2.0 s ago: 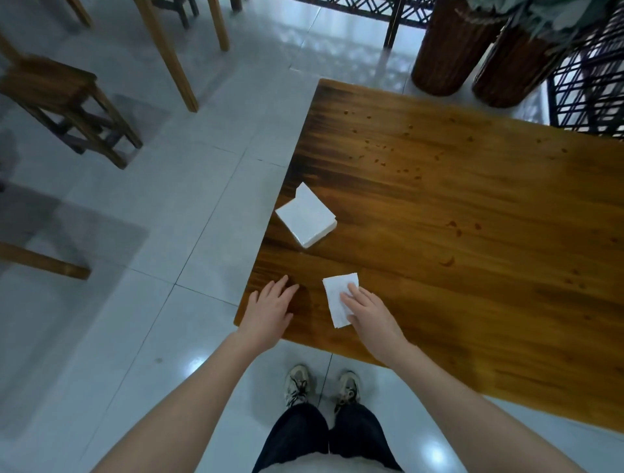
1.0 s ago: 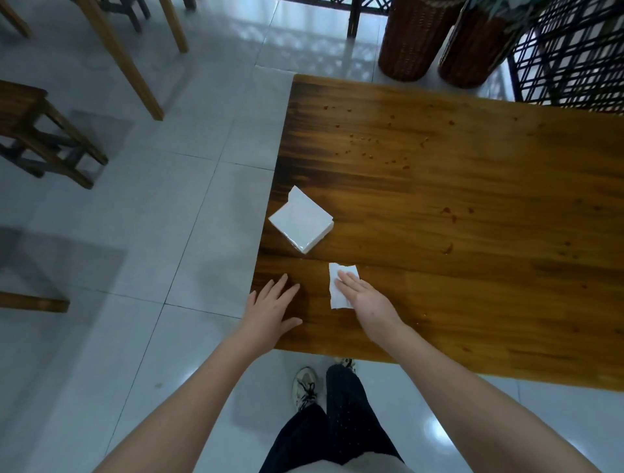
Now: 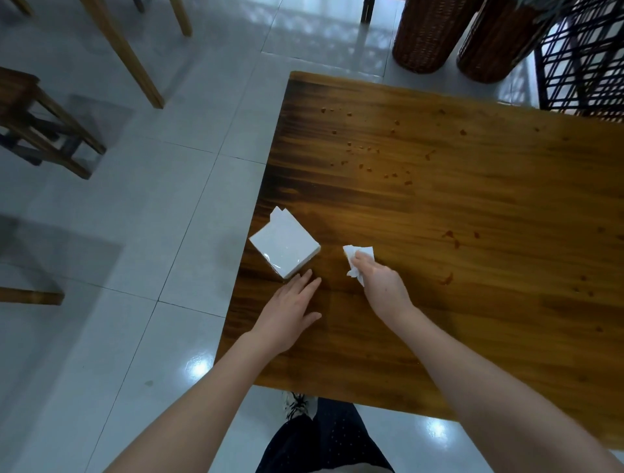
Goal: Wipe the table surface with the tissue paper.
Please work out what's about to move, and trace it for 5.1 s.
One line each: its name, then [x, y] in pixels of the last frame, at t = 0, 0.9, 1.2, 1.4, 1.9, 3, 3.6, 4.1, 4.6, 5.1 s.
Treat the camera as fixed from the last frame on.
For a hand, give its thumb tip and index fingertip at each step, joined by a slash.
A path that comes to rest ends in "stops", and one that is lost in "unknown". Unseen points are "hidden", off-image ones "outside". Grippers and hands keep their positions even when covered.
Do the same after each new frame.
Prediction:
white tissue: [357, 259] [389, 209] [350, 208] [313, 204] [333, 174] [338, 134] [324, 109] [314, 93] [323, 115] [372, 113]
left hand: [322, 309]/[319, 271] [338, 213]/[337, 182] [296, 195]/[296, 178] [290, 197]/[291, 178] [292, 190]/[293, 154] [304, 172]/[309, 134] [295, 169]/[310, 134] stops
right hand: [364, 279]/[353, 251] [395, 221]/[383, 202] [353, 219]/[342, 200] [318, 219]/[304, 193] [333, 175]/[327, 170] [338, 140]/[337, 134] [322, 115]/[323, 106] [313, 94]/[313, 95] [322, 123]/[321, 115] [375, 115]/[373, 119]

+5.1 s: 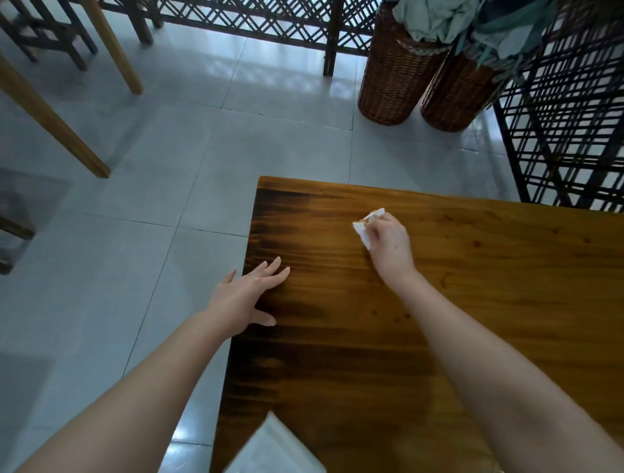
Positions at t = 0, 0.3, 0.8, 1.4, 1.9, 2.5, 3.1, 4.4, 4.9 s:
white tissue: [367, 226] [338, 270] [372, 254] [360, 289] [404, 297] [435, 311] [454, 289] [389, 218] [419, 231]
left hand: [274, 316]/[290, 262] [275, 317]/[290, 262] [273, 317]/[288, 262] [272, 318]/[288, 262] [272, 317]/[289, 262] [339, 335]/[352, 278] [364, 341]/[380, 288] stops
right hand: [371, 230]/[367, 233] [342, 281]/[336, 275] [377, 255]/[371, 254] [367, 291]/[360, 293] [409, 303]/[401, 299] [437, 312]/[428, 311] [455, 299]/[449, 292] [397, 231]/[389, 223] [424, 246]/[416, 240]

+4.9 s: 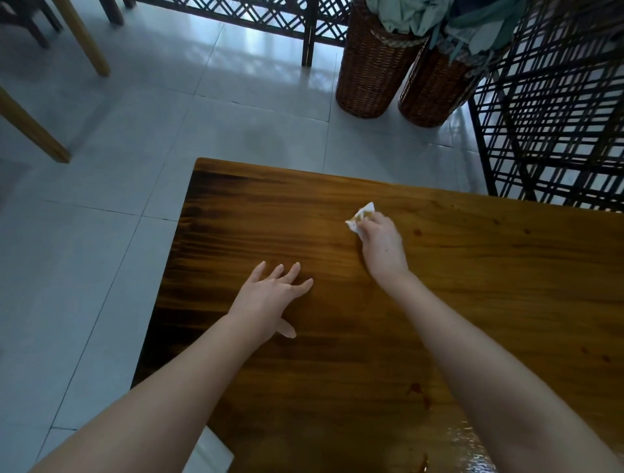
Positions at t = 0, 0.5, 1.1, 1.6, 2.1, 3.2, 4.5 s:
white tissue: [360, 217] [387, 237] [363, 321] [409, 404] [442, 370] [424, 421] outside
left hand: [293, 327]/[315, 273] [292, 327]/[314, 273] [296, 329]/[316, 277] [311, 416]/[331, 352] [309, 416]/[332, 350] [307, 417]/[329, 351] outside
right hand: [364, 234]/[357, 227] [386, 245]/[382, 244] [371, 340]/[361, 326] [407, 422]/[400, 411] [448, 388]/[440, 373] [441, 435]/[430, 401] outside

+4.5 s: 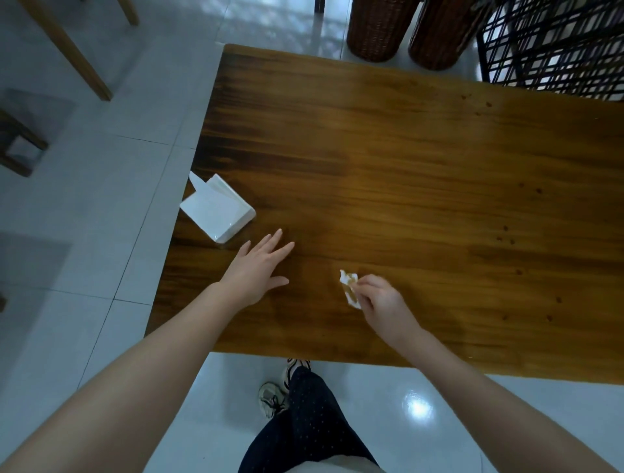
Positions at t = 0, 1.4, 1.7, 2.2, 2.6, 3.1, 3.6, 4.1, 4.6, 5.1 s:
white tissue: [350, 288] [373, 335] [407, 322] [331, 304] [479, 312] [517, 316] [583, 332] [541, 321] [546, 305] outside
left hand: [289, 276]/[294, 237] [264, 336]/[271, 284] [272, 337]/[274, 285] [304, 330]/[296, 282] [386, 325]/[383, 277] [440, 319]/[439, 274] [496, 320]/[501, 274] [476, 319]/[480, 273] [480, 312]/[478, 269] [582, 293]/[573, 251]
right hand: [357, 294]/[351, 292] [374, 343]/[369, 340] [408, 331]/[404, 326] [333, 310]/[328, 307] [483, 322]/[475, 320] [519, 325]/[509, 325] [590, 341]/[577, 335] [548, 329]/[537, 326] [550, 310]/[539, 305] outside

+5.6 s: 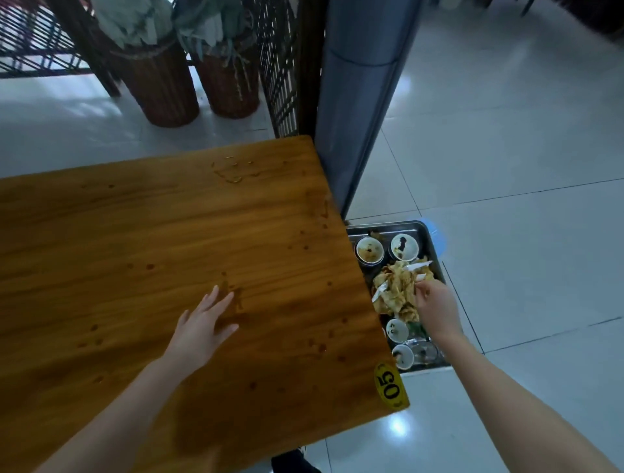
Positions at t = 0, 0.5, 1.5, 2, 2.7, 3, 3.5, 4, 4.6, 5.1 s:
white tissue: outside outside outside outside outside outside outside outside outside [15, 469]
left hand: [236, 325]/[229, 288] [298, 308]/[295, 272] outside outside outside outside outside outside outside outside
right hand: [422, 293]/[419, 304] [419, 287]/[413, 280] [66, 381]/[60, 358] outside outside outside outside outside outside [42, 447]/[42, 446]

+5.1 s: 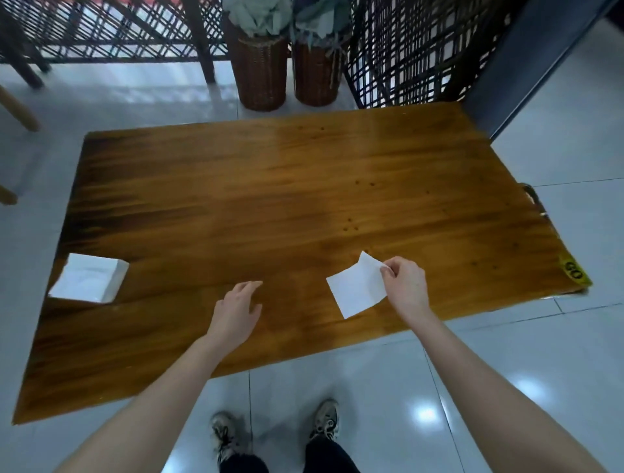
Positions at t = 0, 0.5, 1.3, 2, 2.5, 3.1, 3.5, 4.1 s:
white tissue: [357, 286] [355, 289] [362, 267] [355, 254] [360, 227] [366, 198] [352, 195] [349, 180]
left hand: [260, 300]/[260, 277] [290, 290]/[289, 268] [300, 249]/[300, 232] [306, 230]/[306, 213] [307, 222]/[305, 206] [306, 206]/[304, 191] [306, 197]/[303, 183] [294, 192]/[287, 176]
right hand: [385, 267]/[380, 269] [364, 281]/[363, 287] [369, 270]/[366, 268] [364, 253]/[360, 251] [367, 235]/[363, 218] [373, 196]/[369, 196] [357, 195]/[351, 189] [355, 181]/[350, 180]

